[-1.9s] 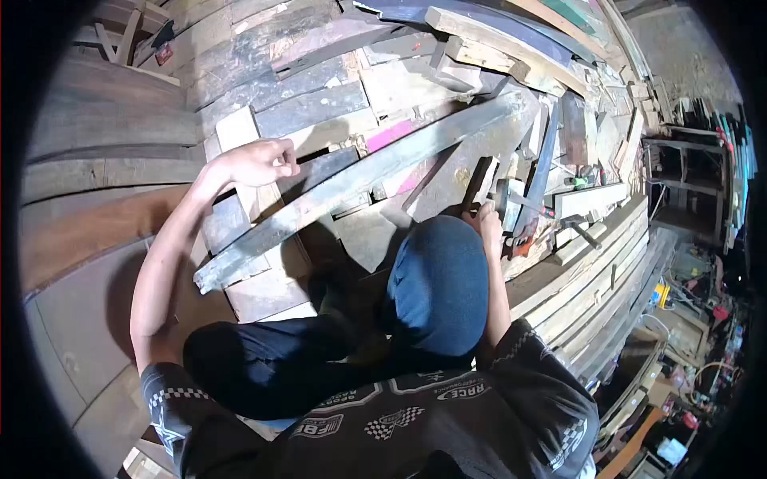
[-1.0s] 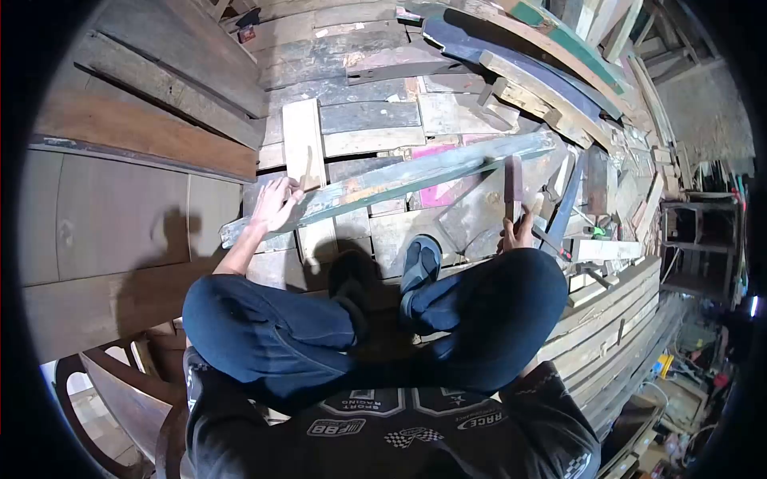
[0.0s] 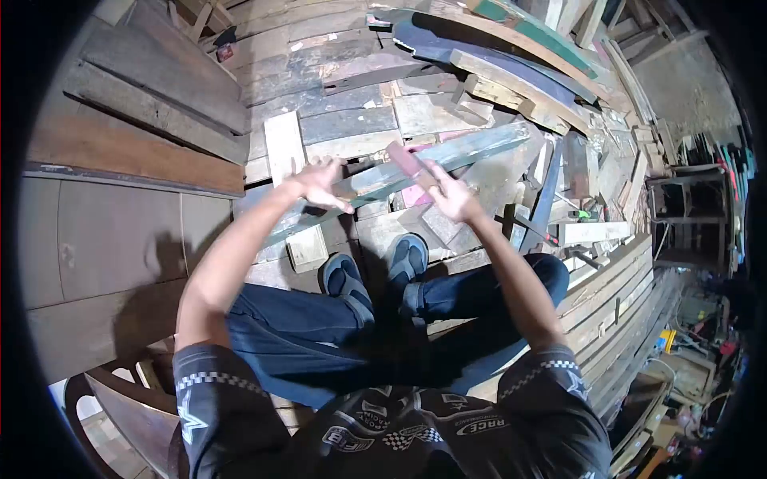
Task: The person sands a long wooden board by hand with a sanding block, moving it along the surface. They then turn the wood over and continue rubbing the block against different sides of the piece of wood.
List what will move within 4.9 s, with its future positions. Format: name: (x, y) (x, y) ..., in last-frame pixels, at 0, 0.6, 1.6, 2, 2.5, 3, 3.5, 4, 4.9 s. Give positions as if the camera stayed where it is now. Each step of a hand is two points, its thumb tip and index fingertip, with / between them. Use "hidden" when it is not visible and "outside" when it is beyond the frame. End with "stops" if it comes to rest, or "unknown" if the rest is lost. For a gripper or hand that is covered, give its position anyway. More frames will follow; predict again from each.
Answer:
wooden sanding block with reddish sandpaper: (413, 169) (471, 142) (467, 152) (427, 177) (451, 152) (420, 170) (440, 155) (425, 172) (505, 146)
left hand: (347, 210)/(338, 159) (367, 200)/(353, 173) stops
right hand: (430, 187)/(428, 156) (474, 171)/(476, 142) (469, 182)/(474, 157) (446, 210)/(440, 182) (460, 184)/(462, 156) (436, 206)/(435, 177) (447, 189)/(449, 162) (446, 204)/(440, 178) (507, 173)/(519, 171)

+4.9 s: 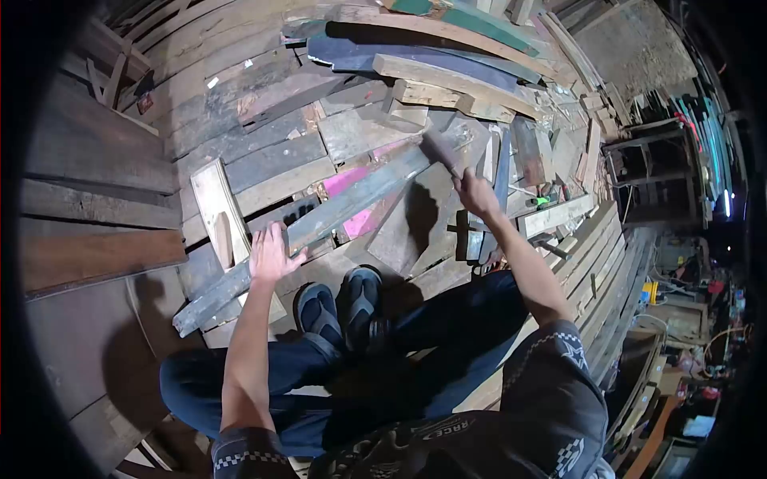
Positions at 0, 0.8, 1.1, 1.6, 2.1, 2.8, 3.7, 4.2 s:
wooden sanding block with reddish sandpaper: (446, 156) (431, 175) (433, 175) (447, 161) (445, 157) (441, 158) (451, 167) (430, 167)
left hand: (303, 250)/(280, 228) (304, 250)/(281, 228) (303, 252)/(281, 229) (304, 250)/(281, 227) (304, 250)/(281, 226) (303, 253)/(301, 211) stops
right hand: (451, 185)/(465, 180) (446, 190)/(459, 183) (450, 192)/(463, 185) (453, 185)/(466, 181) (454, 180)/(468, 179) (446, 177)/(453, 148) (452, 182)/(456, 164) (436, 186)/(443, 153)

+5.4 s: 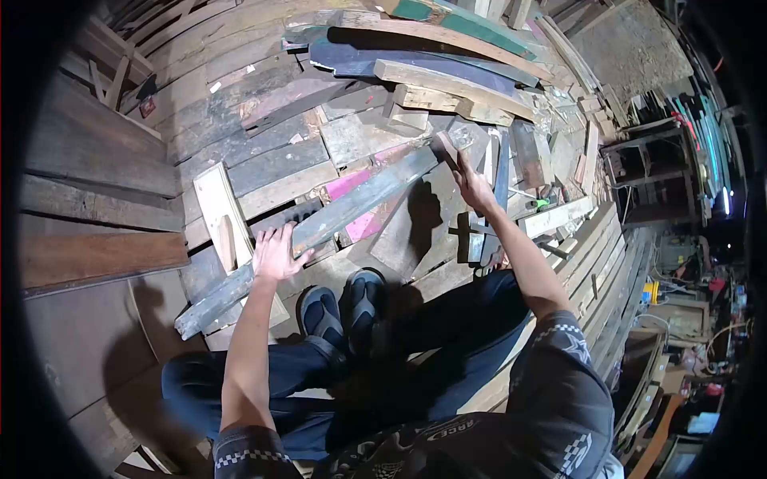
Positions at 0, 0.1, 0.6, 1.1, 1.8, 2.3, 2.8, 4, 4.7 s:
wooden sanding block with reddish sandpaper: (451, 154) (434, 168) (446, 157) (444, 161) (438, 162) (418, 177) (440, 149) (418, 176) (408, 175)
right hand: (452, 175)/(460, 149) (442, 189)/(445, 160) (450, 175)/(454, 150) (450, 183)/(455, 156) (445, 186)/(449, 155) (435, 197)/(430, 168) (446, 173)/(449, 147) (435, 196)/(428, 170) (413, 198)/(419, 167)

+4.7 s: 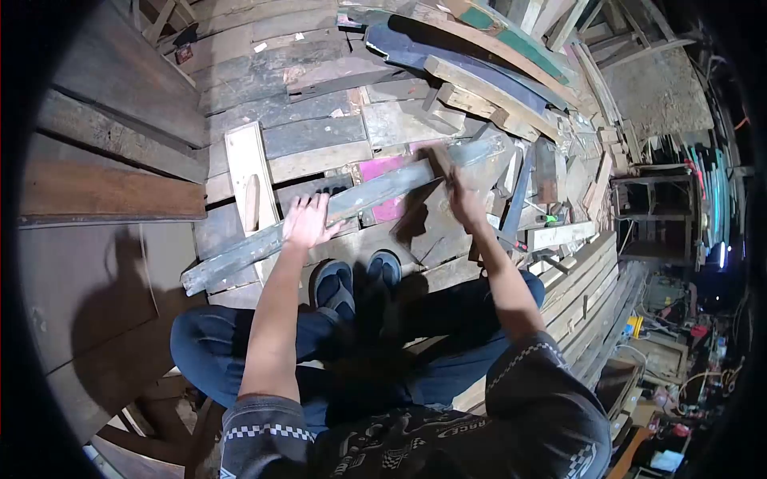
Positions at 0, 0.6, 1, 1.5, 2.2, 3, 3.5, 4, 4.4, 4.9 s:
wooden sanding block with reddish sandpaper: (446, 169) (420, 172) (425, 173) (384, 197) (467, 160) (435, 169) (476, 158) (393, 197) (421, 177) (381, 200)
right hand: (447, 190)/(457, 163) (426, 200)/(433, 169) (423, 203)/(438, 175) (397, 217)/(398, 187) (465, 180)/(470, 157) (448, 195)/(443, 170) (469, 179)/(478, 155) (404, 225)/(401, 196) (424, 203)/(428, 173) (397, 220)/(391, 192)

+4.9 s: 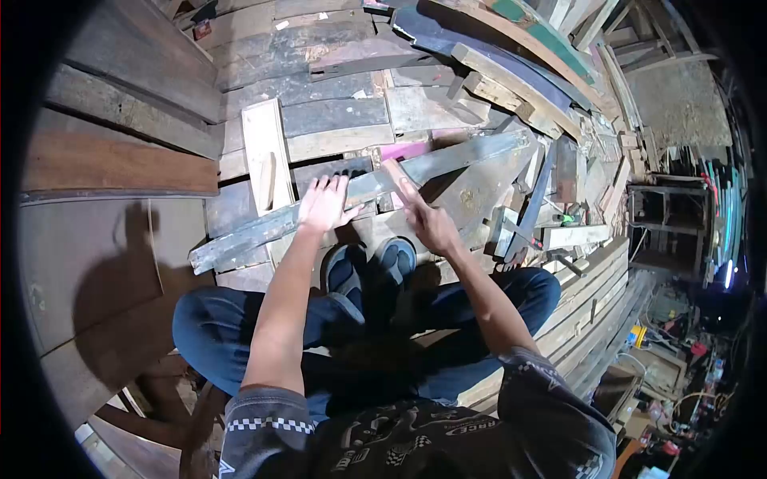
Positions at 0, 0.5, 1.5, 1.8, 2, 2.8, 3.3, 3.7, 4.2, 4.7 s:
wooden sanding block with reddish sandpaper: (403, 186) (411, 180) (397, 196) (402, 202) (413, 190) (409, 195) (386, 202) (409, 188) (382, 202) (392, 198)
left hand: (360, 208)/(342, 179) (336, 187)/(319, 167) (263, 207)/(255, 210) (265, 206)/(256, 213) (265, 207)/(255, 211) (266, 203)/(257, 213) (268, 210)/(257, 212) stops
right hand: (418, 208)/(414, 178) (411, 207)/(420, 171) (408, 224)/(408, 190) (410, 229)/(406, 195) (415, 223)/(418, 189) (410, 225)/(414, 189) (392, 231)/(406, 220) (408, 214)/(422, 208) (385, 229)/(398, 219) (389, 226)/(406, 221)

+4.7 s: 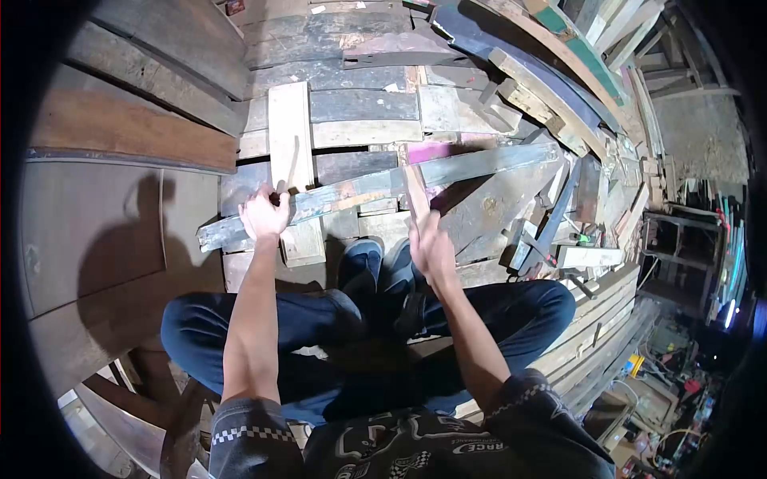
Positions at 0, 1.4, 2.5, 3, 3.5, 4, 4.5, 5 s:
wooden sanding block with reddish sandpaper: (417, 196) (414, 201) (410, 185) (441, 196) (457, 178) stops
left hand: (284, 196)/(273, 199) (285, 195)/(275, 196) (287, 194)/(276, 198) (286, 193)/(274, 196) (287, 189)/(275, 199) (286, 190)/(273, 196) (272, 186)/(261, 184) (279, 188)/(267, 193)
right hand: (411, 226)/(429, 222) (407, 233)/(427, 228) (402, 216)/(422, 211) (438, 228)/(454, 225) (455, 202)/(467, 203) (454, 204)/(461, 200) (454, 207)/(466, 201) (452, 209)/(453, 209)

